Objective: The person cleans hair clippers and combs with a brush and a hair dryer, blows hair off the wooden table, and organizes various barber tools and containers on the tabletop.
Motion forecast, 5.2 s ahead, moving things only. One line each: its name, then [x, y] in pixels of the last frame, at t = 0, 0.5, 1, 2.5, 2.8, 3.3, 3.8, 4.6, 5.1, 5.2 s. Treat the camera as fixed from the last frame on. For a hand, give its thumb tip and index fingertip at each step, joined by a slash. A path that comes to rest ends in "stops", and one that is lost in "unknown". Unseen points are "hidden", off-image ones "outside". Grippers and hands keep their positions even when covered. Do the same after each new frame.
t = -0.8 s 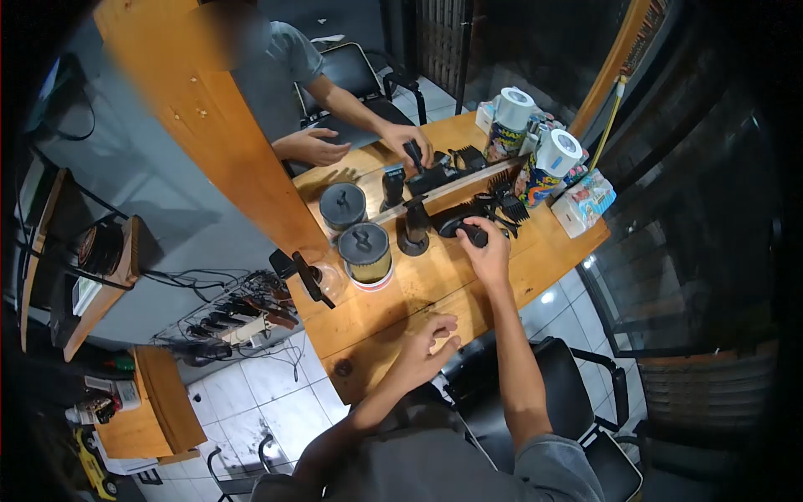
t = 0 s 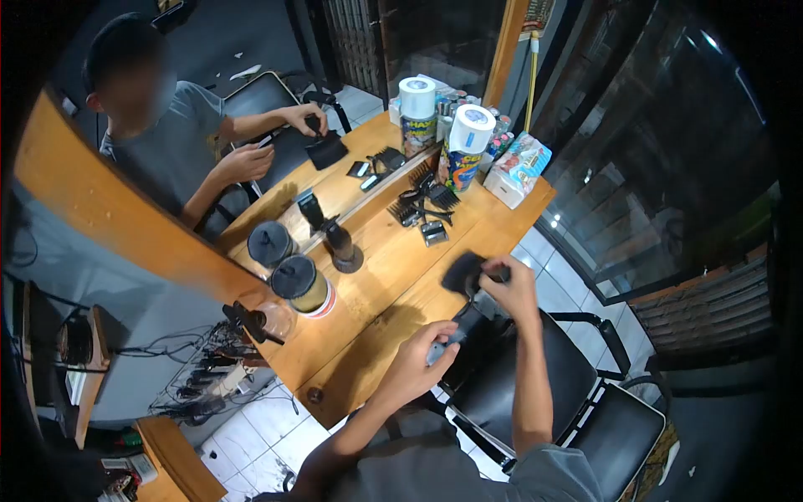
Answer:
black neck duster brush: [470, 272] [506, 236] [506, 221] [262, 410] [380, 331] [261, 436] [332, 354] [245, 407] [264, 396] [284, 415]
left hand: [456, 348]/[453, 327] [490, 313]/[486, 296] [497, 308]/[492, 292] [379, 431]/[377, 410] [388, 443]/[375, 422] [379, 460]/[380, 445] [358, 432]/[327, 410] [358, 433]/[344, 407] [355, 459]/[337, 439] [336, 469]/[323, 456]
right hand: [484, 277]/[491, 267] [519, 239]/[522, 229] [516, 227]/[520, 219] [268, 412]/[264, 397] [361, 327]/[385, 304] [261, 449]/[258, 426] [322, 365]/[334, 353] [247, 415]/[233, 391] [275, 406]/[257, 389] [295, 428]/[277, 410]

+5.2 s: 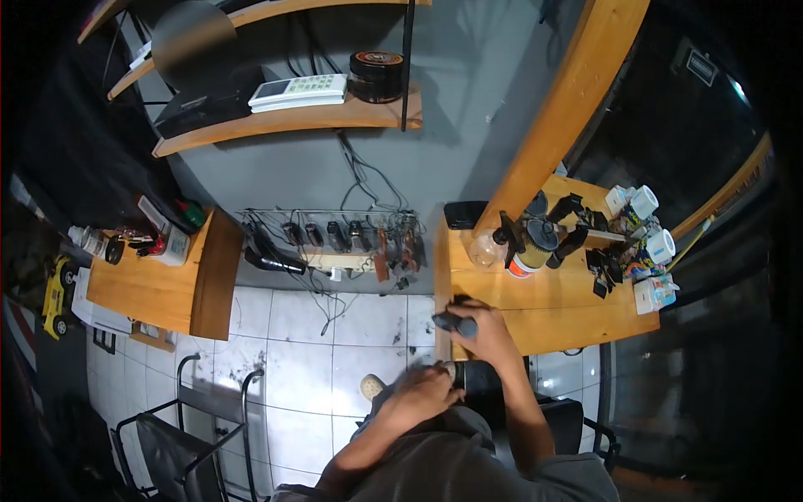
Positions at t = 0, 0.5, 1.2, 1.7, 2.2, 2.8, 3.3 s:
black neck duster brush: [454, 320] [540, 330] [634, 342] [643, 367] [605, 311] [590, 266] [586, 250]
left hand: [464, 394]/[445, 378] [478, 348]/[475, 317] [563, 333]/[565, 321] [578, 321]/[581, 314] [607, 313]/[600, 310] [579, 303]/[575, 278] [573, 318]/[574, 295]
right hand: [452, 336]/[452, 312] [542, 336]/[552, 326] [639, 338]/[639, 341] [643, 360]/[641, 366] [601, 341]/[607, 327] [582, 274]/[591, 265] [577, 259]/[584, 256]

